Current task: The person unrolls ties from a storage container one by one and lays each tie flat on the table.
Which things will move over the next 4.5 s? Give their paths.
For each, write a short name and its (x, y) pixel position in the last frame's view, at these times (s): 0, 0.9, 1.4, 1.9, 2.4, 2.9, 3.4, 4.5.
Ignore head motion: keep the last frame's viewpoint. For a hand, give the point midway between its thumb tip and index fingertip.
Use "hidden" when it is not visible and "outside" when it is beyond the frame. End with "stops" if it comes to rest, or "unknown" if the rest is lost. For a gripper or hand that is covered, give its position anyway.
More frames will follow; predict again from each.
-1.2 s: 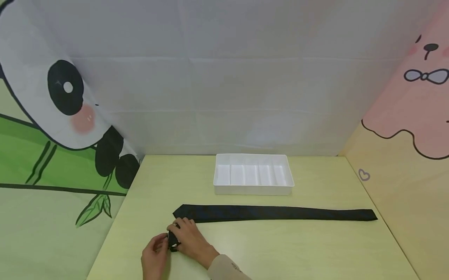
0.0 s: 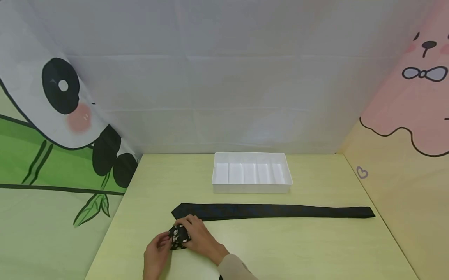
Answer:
black floral necktie: (179, 236) (184, 236) (186, 235) (190, 234) (194, 234) (192, 234) (193, 234) (198, 234)
left hand: (164, 235) (168, 237) (169, 236) (171, 236) (177, 227) (178, 229) stops
right hand: (172, 232) (180, 231) (185, 230) (191, 227) (192, 228) (192, 228) (193, 228) (204, 227)

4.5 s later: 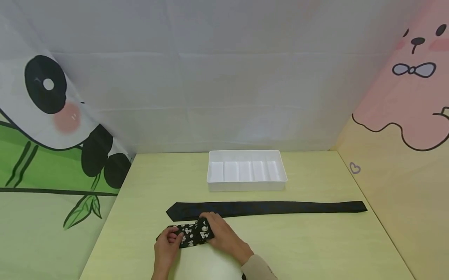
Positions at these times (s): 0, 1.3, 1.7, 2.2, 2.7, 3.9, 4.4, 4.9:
black floral necktie: (192, 233) (196, 234) (198, 234) (200, 233) (203, 233) (209, 233) (211, 233) (213, 233)
right hand: (198, 226) (208, 227) (212, 227) (216, 226) (223, 226) (236, 226) (240, 226) (244, 227)

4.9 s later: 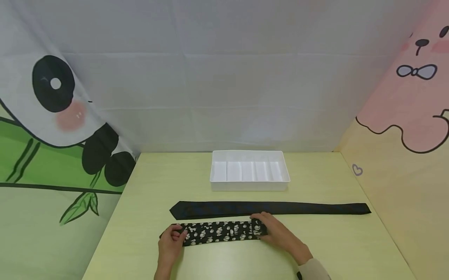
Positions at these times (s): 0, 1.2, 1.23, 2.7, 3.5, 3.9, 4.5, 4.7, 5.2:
black floral necktie: (217, 232) (223, 232) (223, 232) (232, 231) (236, 231) (238, 231) (240, 230) (241, 230) (244, 230)
right hand: (247, 226) (260, 227) (260, 227) (280, 227) (289, 227) (292, 228) (298, 229) (300, 230) (305, 232)

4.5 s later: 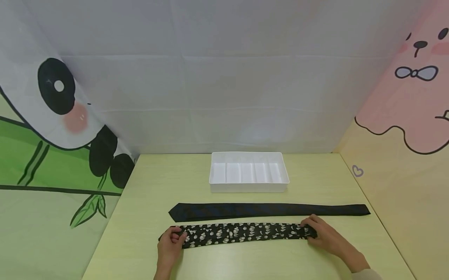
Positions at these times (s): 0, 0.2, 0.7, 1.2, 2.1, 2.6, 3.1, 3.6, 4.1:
black floral necktie: (239, 233) (240, 232) (243, 232) (245, 232) (248, 232) (251, 232) (253, 232) (256, 231) (257, 231)
right hand: (297, 231) (299, 232) (305, 234) (309, 233) (317, 233) (321, 234) (326, 232) (332, 232) (334, 232)

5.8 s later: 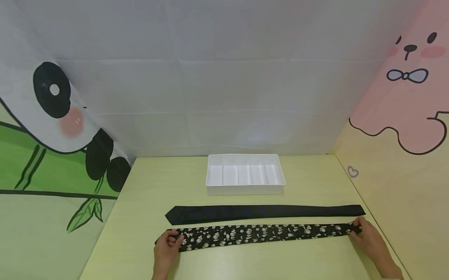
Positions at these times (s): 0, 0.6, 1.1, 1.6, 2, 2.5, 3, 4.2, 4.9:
right hand: (345, 227) (349, 225) (352, 227) (358, 232) (356, 226) (356, 225) (357, 223) (366, 227) unknown

